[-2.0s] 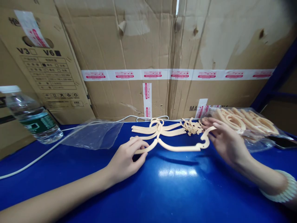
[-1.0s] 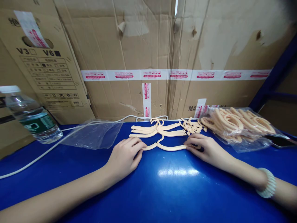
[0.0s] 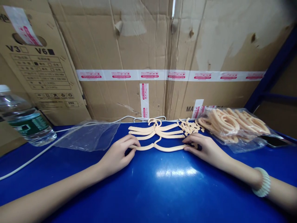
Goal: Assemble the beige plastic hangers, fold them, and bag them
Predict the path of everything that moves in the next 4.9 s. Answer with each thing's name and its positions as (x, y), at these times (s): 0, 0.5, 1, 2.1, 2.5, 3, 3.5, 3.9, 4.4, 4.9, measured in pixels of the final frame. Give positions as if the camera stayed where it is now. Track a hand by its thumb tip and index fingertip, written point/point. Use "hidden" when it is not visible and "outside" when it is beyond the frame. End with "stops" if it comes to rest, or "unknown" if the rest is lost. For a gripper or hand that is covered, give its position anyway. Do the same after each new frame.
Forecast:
beige plastic hanger: (155, 132) (155, 132) (155, 132) (153, 126) (158, 132) (155, 132) (156, 136) (156, 137) (157, 130) (157, 139)
small beige hanger end hook: hidden hidden hidden (187, 128) (199, 124) (197, 123) (196, 130) (196, 131) (202, 129) (200, 136)
left hand: (135, 147)/(140, 149) (136, 149)/(142, 150) (140, 147)/(141, 139) (131, 140)/(137, 141) (131, 141)/(141, 137) (132, 142)/(140, 140) (132, 142)/(140, 141) (131, 141)/(139, 141) (134, 145)/(144, 140) (132, 144)/(137, 146)
right hand: (185, 147)/(183, 145) (191, 137)/(187, 138) (196, 137)/(185, 134) (192, 134)/(186, 136) (205, 122)/(203, 118) (194, 136)/(195, 124) (189, 139)/(189, 141) (189, 139)/(191, 141) (191, 138)/(195, 140) (209, 123)/(211, 127)

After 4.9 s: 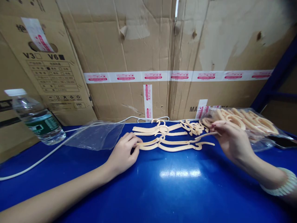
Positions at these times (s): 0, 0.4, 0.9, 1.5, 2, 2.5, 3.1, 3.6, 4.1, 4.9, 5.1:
beige plastic hanger: (162, 139) (160, 136) (161, 149) (160, 148) (159, 148) (159, 148) (161, 147) (160, 147) stops
small beige hanger end hook: (204, 136) (199, 136) (206, 157) (199, 148) hidden hidden hidden (201, 139) (199, 140) stops
left hand: (137, 143)/(142, 145) (136, 139)/(142, 140) (141, 147)/(144, 147) (145, 151)/(151, 148) (142, 153)/(147, 151) (140, 153)/(145, 153) (143, 151)/(147, 154) (142, 151)/(147, 151) (144, 152)/(147, 152) (143, 151)/(150, 148) (145, 154)/(151, 152)
right hand: (214, 123)/(216, 127) (202, 132)/(196, 133) (199, 148)/(192, 145) (190, 148)/(186, 146) (189, 155)/(182, 150) (188, 159)/(178, 155) (188, 157)/(178, 154) (189, 157)/(176, 150) (188, 170)/(176, 170) stops

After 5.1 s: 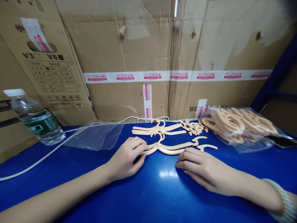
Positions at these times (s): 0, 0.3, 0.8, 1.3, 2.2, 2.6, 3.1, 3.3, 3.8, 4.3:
small beige hanger end hook: (197, 140) (197, 140) (199, 145) (201, 150) (201, 150) (201, 150) (201, 150) (201, 150) hidden hidden
small beige hanger end hook: hidden hidden hidden hidden (187, 125) (190, 127) (190, 116) (194, 114) (198, 128) (196, 130)
left hand: (144, 154)/(151, 152) (146, 159)/(150, 163) (145, 159)/(148, 162) (138, 146)/(143, 147) (139, 141)/(144, 139) (139, 141)/(144, 139) (139, 141)/(143, 141) (139, 142)/(144, 140) stops
right hand: (186, 170)/(175, 170) (187, 170)/(175, 170) (193, 137)/(188, 137) (181, 132)/(179, 134) (191, 130)/(187, 128) (194, 133)/(190, 134) (201, 119)/(199, 120) (193, 128)/(193, 126) (188, 136)/(189, 139) (188, 137)/(191, 141)

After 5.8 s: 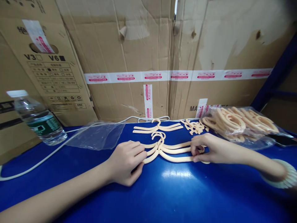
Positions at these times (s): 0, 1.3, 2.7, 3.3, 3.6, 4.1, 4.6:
small beige hanger end hook: (203, 156) hidden (206, 145) stops
left hand: (143, 161)/(141, 164) (144, 149)/(149, 148) (143, 151)/(149, 147) (144, 154)/(151, 149) (143, 151)/(145, 153) (144, 150)/(138, 160) (145, 151)/(146, 157)
right hand: (192, 159)/(197, 158) (187, 149)/(186, 146) (183, 165)/(178, 168) stops

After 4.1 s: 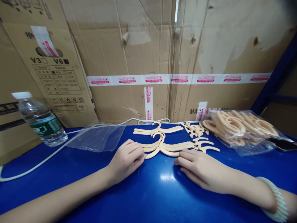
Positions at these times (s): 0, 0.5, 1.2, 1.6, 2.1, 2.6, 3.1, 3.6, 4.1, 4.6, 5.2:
beige plastic hanger: (159, 129) (159, 129) (159, 129) (159, 129) (159, 129) (159, 129) (159, 129) (159, 130) (159, 121) (161, 149) (159, 150)
small beige hanger end hook: hidden hidden hidden hidden hidden hidden hidden (192, 125) (196, 115) (206, 136) (204, 139)
left hand: (144, 152)/(138, 162) (145, 154)/(145, 159) (141, 151)/(146, 157) (138, 149)/(143, 157) (135, 153)/(140, 160) (137, 147)/(143, 153) (140, 136)/(145, 133) (148, 134)/(149, 129) (146, 127)/(149, 126) (143, 156)/(150, 157) (142, 155)/(150, 156)
right hand: (182, 169)/(179, 172) (182, 168)/(179, 171) (182, 168)/(178, 171) (183, 168)/(178, 171) (182, 169)/(178, 171) (184, 162)/(180, 166) (191, 128)/(192, 126) (189, 128)/(191, 126) (194, 122)/(198, 125) (196, 148)/(196, 146) (198, 150)/(201, 152)

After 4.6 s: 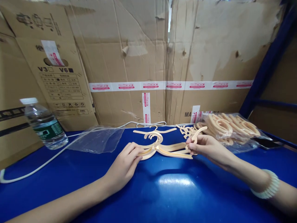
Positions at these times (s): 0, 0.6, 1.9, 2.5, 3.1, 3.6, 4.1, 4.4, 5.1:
beige plastic hanger: (156, 147) (154, 149) (156, 156) (155, 152) stops
small beige hanger end hook: (196, 136) (194, 138) (200, 159) (197, 157) (195, 150) hidden hidden hidden hidden
left hand: (141, 154)/(148, 155) (140, 154)/(147, 154) (139, 160)/(141, 161) (138, 158)/(140, 160) (138, 158)/(142, 157) (137, 155)/(140, 156) (138, 156)/(140, 146) (137, 155)/(141, 147) (136, 155)/(143, 150)
right hand: (187, 146)/(188, 144) (188, 148)/(192, 150) (195, 156)/(194, 154) (190, 161)/(195, 161) (191, 153)/(193, 157) (188, 160)/(192, 164) (187, 160)/(192, 165) (188, 159)/(191, 163) (187, 163)/(186, 166)

